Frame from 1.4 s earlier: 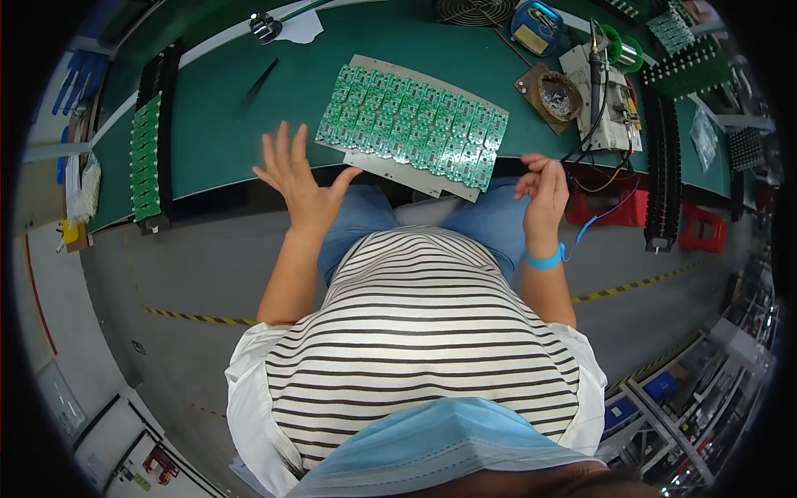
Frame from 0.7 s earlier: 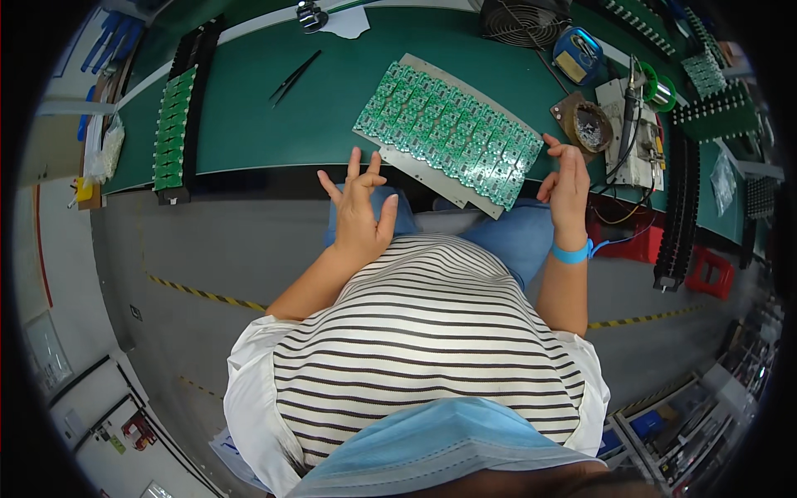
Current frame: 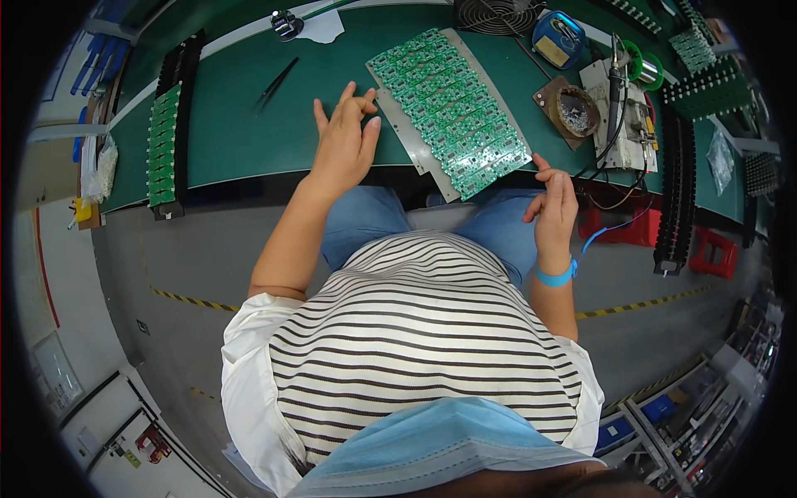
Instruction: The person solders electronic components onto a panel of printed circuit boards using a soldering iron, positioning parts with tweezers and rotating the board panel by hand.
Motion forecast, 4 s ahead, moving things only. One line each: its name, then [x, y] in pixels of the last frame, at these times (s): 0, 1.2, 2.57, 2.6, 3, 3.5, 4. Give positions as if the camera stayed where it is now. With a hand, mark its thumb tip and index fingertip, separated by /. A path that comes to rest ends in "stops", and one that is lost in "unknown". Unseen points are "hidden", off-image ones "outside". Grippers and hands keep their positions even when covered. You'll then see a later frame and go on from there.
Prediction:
soldering iron: [616, 82] [613, 101] [513, 246] [513, 245] [511, 244] [505, 242] [505, 241]
left hand: [372, 122]/[370, 108] [420, 179]/[398, 121] [445, 174]/[452, 170] [445, 176]/[452, 172] [441, 178]/[452, 175] stops
right hand: [557, 176]/[537, 181] [622, 135]/[611, 107] [499, 255]/[503, 224] [499, 255]/[503, 225] [499, 255]/[502, 224] [495, 252]/[497, 225] [495, 252]/[496, 228]

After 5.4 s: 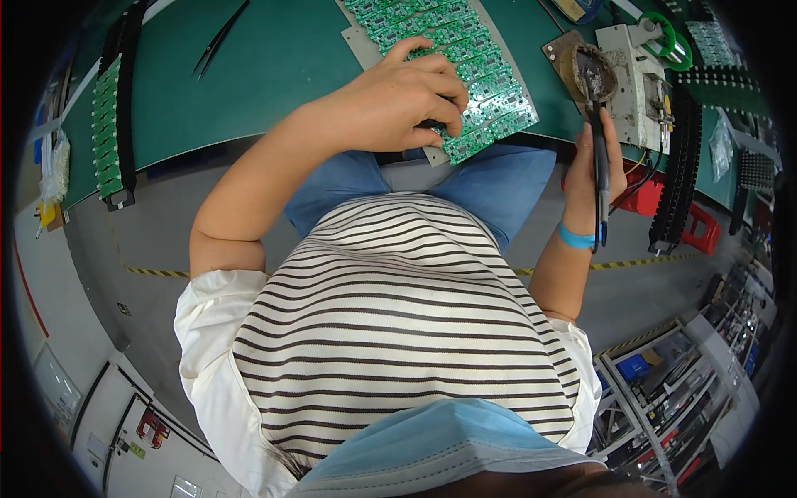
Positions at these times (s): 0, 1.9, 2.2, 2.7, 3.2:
soldering iron: [599, 152] [502, 208] [503, 212] [597, 154] [526, 193]
right hand: [582, 133]/[599, 113] [484, 208]/[482, 177] [486, 211]/[483, 178] [583, 138]/[602, 119] [504, 192]/[515, 157]

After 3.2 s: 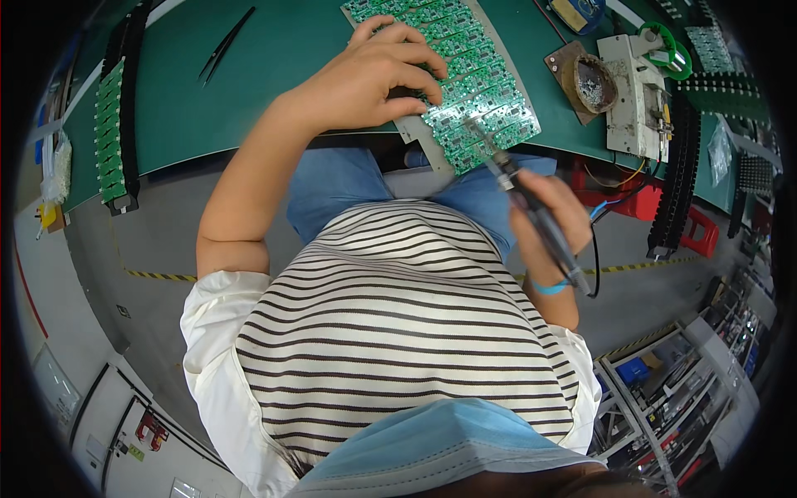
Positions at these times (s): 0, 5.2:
soldering iron: [530, 204] [496, 216]
right hand: [509, 202]/[520, 169] [477, 207]/[481, 176]

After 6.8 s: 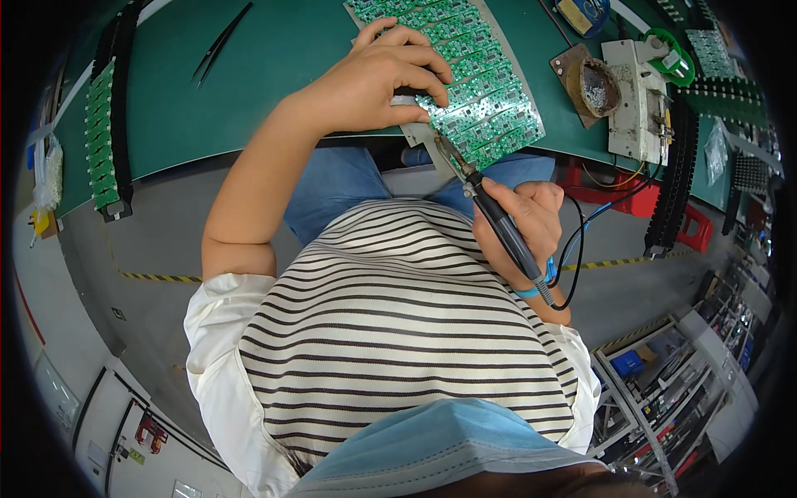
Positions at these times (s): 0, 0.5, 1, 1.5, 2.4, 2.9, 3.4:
soldering iron: [498, 220] [598, 168] [564, 194] [501, 187] [502, 177] [501, 178] [510, 189]
left hand: [416, 113]/[432, 102] [415, 110]/[432, 100] [403, 86]/[418, 82] stops
right hand: [480, 209]/[483, 181] [575, 150]/[601, 131] [546, 171]/[567, 145] [476, 189]/[478, 151] [487, 188]/[478, 149] [487, 188]/[475, 148] [494, 189]/[490, 148]

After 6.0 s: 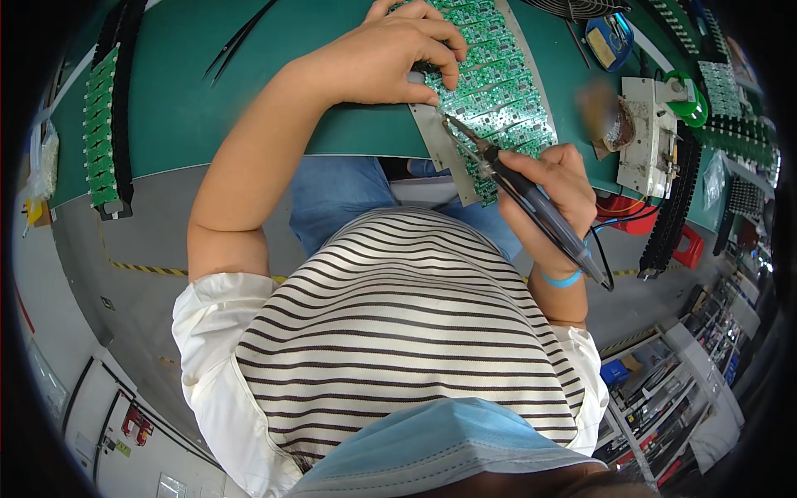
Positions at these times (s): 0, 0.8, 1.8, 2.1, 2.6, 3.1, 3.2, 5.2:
soldering iron: [526, 193] [523, 204] [543, 197] [610, 187] [532, 204] [514, 205] [511, 205] hidden
right hand: [503, 197]/[504, 156] [507, 196]/[515, 160] [520, 188]/[533, 153] [596, 175]/[614, 156] [512, 199]/[527, 165] [495, 202]/[509, 167] [487, 201]/[498, 165] unknown

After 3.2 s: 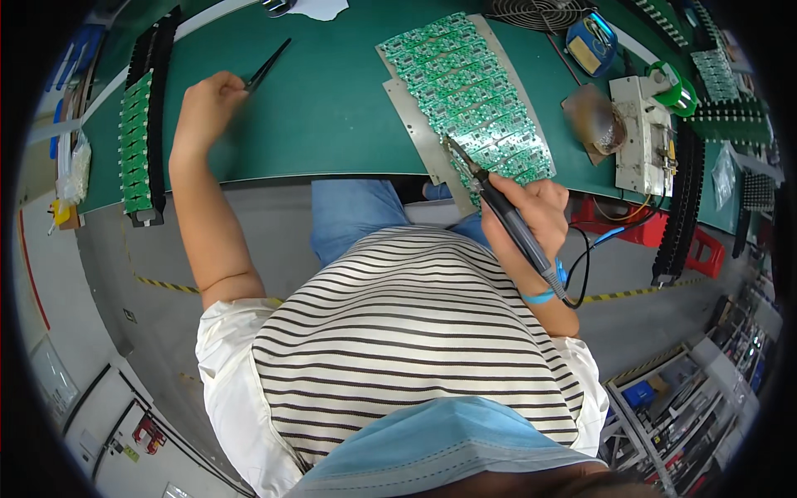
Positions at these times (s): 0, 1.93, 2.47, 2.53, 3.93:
soldering iron: [506, 213] hidden [517, 217] [539, 218] [570, 203]
black tweezers: [264, 68] hidden [438, 117] [442, 119] [273, 74]

